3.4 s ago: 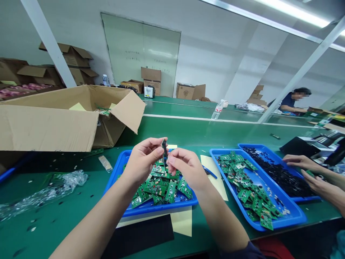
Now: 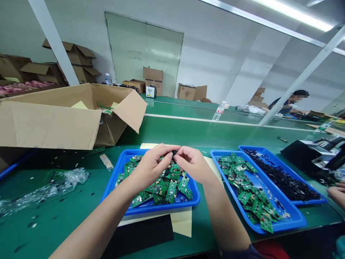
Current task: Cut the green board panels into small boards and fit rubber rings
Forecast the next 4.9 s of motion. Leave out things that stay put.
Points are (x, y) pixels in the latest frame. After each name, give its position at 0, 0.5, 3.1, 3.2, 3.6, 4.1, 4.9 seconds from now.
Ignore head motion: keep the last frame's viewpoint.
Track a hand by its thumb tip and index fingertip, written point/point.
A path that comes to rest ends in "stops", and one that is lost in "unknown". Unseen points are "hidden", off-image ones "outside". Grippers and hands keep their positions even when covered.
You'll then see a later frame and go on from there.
short black rubber strip: (174, 156) (174, 163) hidden hidden hidden hidden hidden
black rubber sheet: (140, 235) (140, 235) (140, 235) (140, 235) (140, 235) (145, 249) outside
left hand: (173, 155)/(182, 149) (175, 161)/(181, 156) unknown
right hand: (174, 158)/(178, 163) (179, 160)/(182, 164) (208, 177)/(213, 181) (210, 180)/(214, 184) (176, 201)/(176, 199) (114, 242)/(109, 250) (229, 181)/(231, 182)

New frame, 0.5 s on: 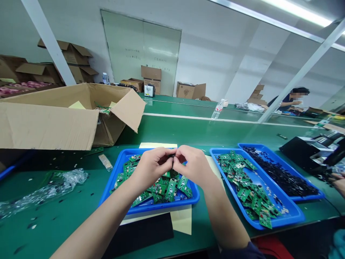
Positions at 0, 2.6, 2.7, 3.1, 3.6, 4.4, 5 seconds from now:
long black rubber strip: hidden hidden hidden hidden hidden (228, 192) (179, 166)
black rubber sheet: (140, 234) (140, 234) (140, 234) (140, 234) (145, 247) outside (134, 239)
right hand: (177, 159)/(180, 163) (207, 175)/(212, 179) (210, 178)/(213, 182) (175, 199)/(175, 197) (114, 241)/(110, 250) (228, 179)/(229, 180) (178, 162)/(180, 159)

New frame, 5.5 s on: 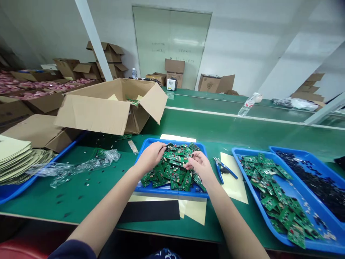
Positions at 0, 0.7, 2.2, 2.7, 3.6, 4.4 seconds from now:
small green circuit board: hidden (181, 161) (174, 176) (172, 174) (162, 159) (177, 168)
long black rubber strip: (192, 164) (188, 156) (179, 169) hidden hidden (186, 163)
left hand: (166, 150)/(168, 151) (173, 160)/(175, 149) (179, 170)/(179, 178) (177, 163)/(176, 176) (165, 154)/(170, 156) (179, 173)/(182, 163)
right hand: (189, 157)/(193, 157) (183, 164)/(189, 157) (183, 170)/(175, 156) (184, 168)/(182, 156) (199, 157)/(198, 148) (184, 170)/(181, 173)

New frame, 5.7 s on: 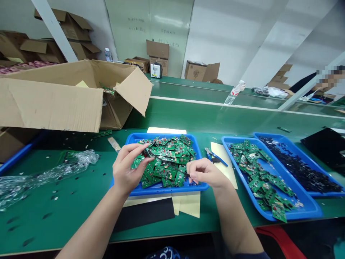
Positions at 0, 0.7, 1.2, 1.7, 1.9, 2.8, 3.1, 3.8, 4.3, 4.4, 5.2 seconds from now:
small green circuit board: (147, 152) (147, 149) (147, 149) (148, 149) (146, 147) (162, 169) (166, 168) (167, 170) (170, 165) (170, 166) (174, 170)
long black rubber strip: (168, 163) (175, 165) (173, 154) (179, 165) (172, 156) (180, 187) (179, 171) (171, 174) (172, 169) (168, 175) (179, 162)
left hand: (151, 157)/(150, 146) (149, 153)/(148, 143) (150, 153)/(148, 144) (152, 153)/(151, 145) (149, 151)/(148, 143) (164, 174)/(168, 162) (163, 171)/(168, 164) (170, 177)/(173, 164) (169, 171)/(175, 160) (171, 171)/(176, 161) (171, 174)/(179, 162)
right hand: (190, 178)/(193, 186) (191, 175)/(191, 177) (194, 167)/(192, 168) (190, 167)/(187, 170) (188, 166)/(185, 168) (201, 152)/(189, 155) (173, 174)/(172, 179) (168, 174)/(172, 177) (176, 165)/(173, 167) (178, 164)/(173, 165) (178, 167)/(176, 173)

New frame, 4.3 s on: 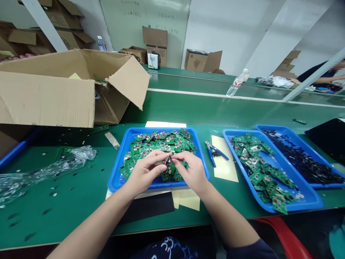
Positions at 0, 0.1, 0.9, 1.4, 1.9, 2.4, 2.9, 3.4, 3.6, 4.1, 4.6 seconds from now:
small green circuit board: (168, 160) (168, 161) (172, 166) (160, 160) (161, 160) (166, 163) (170, 165) (165, 162) (167, 164) (166, 168) (169, 166)
long black rubber strip: (170, 165) (166, 171) (178, 158) (167, 166) (168, 163) (187, 195) (181, 197) (181, 198) (183, 196) (168, 172) (171, 162)
left hand: (167, 167)/(173, 155) (169, 167)/(174, 156) (169, 169)/(177, 158) (158, 163)/(164, 154) (156, 161)/(161, 154) (159, 167)/(168, 162) (161, 169)/(171, 166) (163, 165)/(168, 158) (165, 168)/(170, 157) (165, 165)/(172, 159) (166, 165)/(172, 160)
right hand: (175, 160)/(171, 162) (176, 159)/(171, 160) (176, 163)/(174, 169) (176, 162)/(169, 165) (178, 158)/(173, 167) (170, 170)/(170, 172) (175, 164)/(176, 170) (169, 167)/(172, 173) (168, 167)/(174, 173) (169, 167)/(169, 168) (171, 164)/(170, 167)

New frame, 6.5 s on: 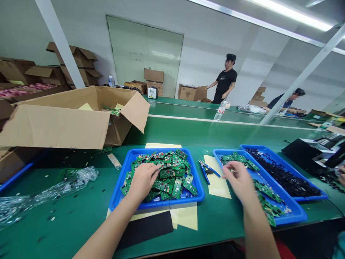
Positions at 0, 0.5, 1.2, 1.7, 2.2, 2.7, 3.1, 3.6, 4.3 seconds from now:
small green circuit board: (163, 167) (166, 174) (156, 177) (158, 184) (160, 185) (164, 188) (164, 191) (165, 190) (167, 192)
long black rubber strip: (232, 171) (179, 167) (173, 185) (167, 200) (173, 192) (179, 185) (178, 187) (178, 186) (176, 182)
left hand: (158, 170)/(161, 169) (160, 167)/(161, 172) (166, 170)/(162, 172) (170, 178)/(165, 181) (170, 175)/(168, 177) (175, 181)/(176, 183) (171, 180)/(178, 178) (171, 179)/(176, 185) (175, 180)/(172, 197)
right hand: (223, 169)/(227, 167) (171, 172)/(176, 165) (177, 172)/(172, 167) (175, 177)/(169, 168) (171, 180)/(171, 185) (173, 183)/(174, 189) (172, 185)/(174, 191) (172, 183)/(175, 190) (176, 176)/(171, 177)

